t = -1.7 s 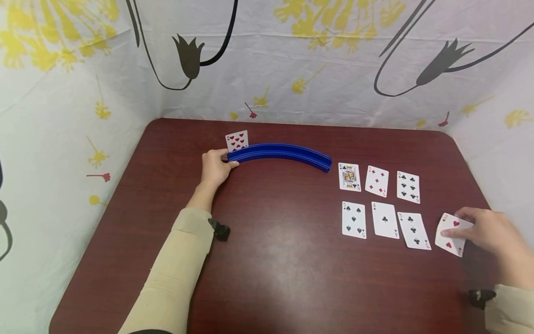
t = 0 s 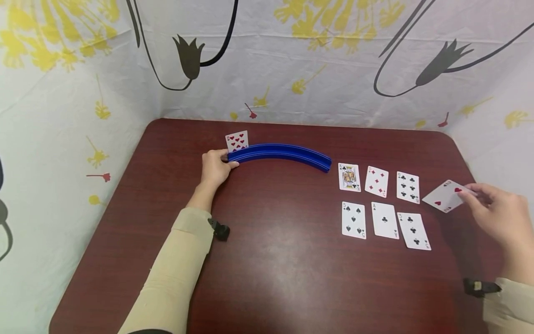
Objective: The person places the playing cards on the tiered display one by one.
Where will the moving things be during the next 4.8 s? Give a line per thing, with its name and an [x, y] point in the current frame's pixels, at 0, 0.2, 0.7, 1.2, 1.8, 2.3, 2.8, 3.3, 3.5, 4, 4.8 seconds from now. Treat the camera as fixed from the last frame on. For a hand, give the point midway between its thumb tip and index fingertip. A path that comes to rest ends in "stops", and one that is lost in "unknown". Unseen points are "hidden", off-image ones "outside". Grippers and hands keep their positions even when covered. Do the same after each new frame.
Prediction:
two of hearts playing card: [446, 196] [445, 192] [436, 187] [428, 183] [411, 177] [399, 172] [391, 167] [384, 164] [381, 163] [370, 157] [347, 153]
right hand: [469, 191] [466, 188] [457, 183] [449, 178] [430, 173] [418, 167] [408, 162] [403, 159] [399, 158] [388, 151] [362, 147]

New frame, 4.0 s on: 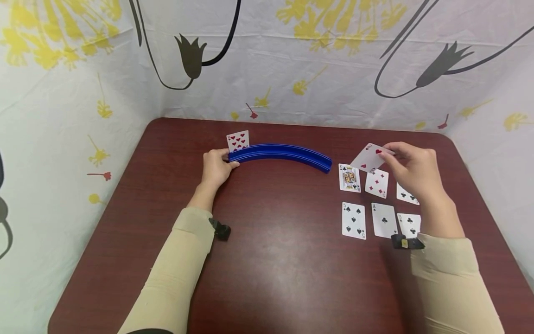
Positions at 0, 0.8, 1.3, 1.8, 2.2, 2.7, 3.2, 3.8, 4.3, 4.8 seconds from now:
two of hearts playing card: [370, 158] [348, 154] [332, 155] [321, 155] [315, 154] [306, 152] [296, 152] [284, 153] [274, 155] [266, 152]
right hand: [388, 152] [362, 148] [346, 148] [334, 147] [328, 146] [319, 145] [308, 145] [294, 145] [283, 146] [274, 145]

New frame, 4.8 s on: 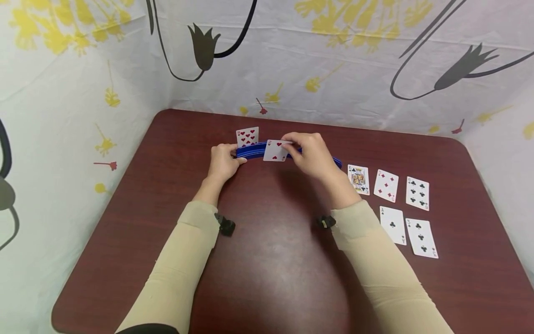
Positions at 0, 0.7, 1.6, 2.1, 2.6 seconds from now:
two of hearts playing card: [277, 150] [266, 151] [257, 149] [251, 147] [248, 147]
right hand: [286, 143] [275, 143] [265, 140] [258, 140] [256, 142]

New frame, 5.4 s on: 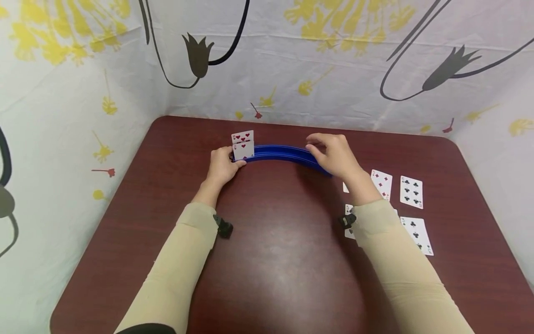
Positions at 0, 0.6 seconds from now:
right hand: [311, 143] [329, 142]

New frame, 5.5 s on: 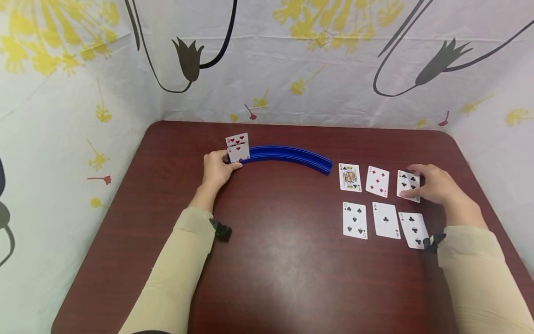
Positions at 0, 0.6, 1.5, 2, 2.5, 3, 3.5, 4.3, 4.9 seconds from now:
six of clubs playing card: [408, 186] [412, 185] [412, 173] [406, 160] [396, 152] [382, 149] [370, 147] [353, 142] [340, 138]
right hand: [411, 182] [417, 181] [424, 165] [422, 151] [411, 143] [395, 140] [382, 138] [366, 133] [354, 130]

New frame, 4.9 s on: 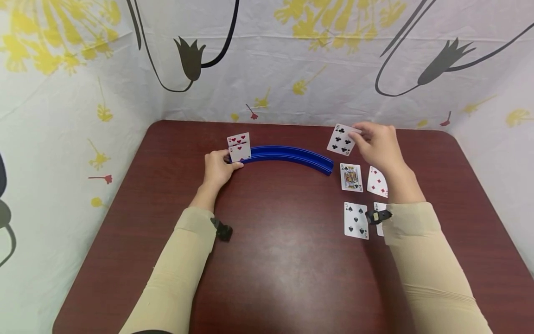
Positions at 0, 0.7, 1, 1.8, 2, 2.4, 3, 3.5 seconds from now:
six of clubs playing card: [343, 139] [326, 139] [315, 139] [302, 141] [300, 140] [295, 140] [285, 138] [275, 138]
right hand: [356, 130] [338, 129] [327, 129] [310, 132] [308, 131] [302, 131] [295, 129] [283, 131]

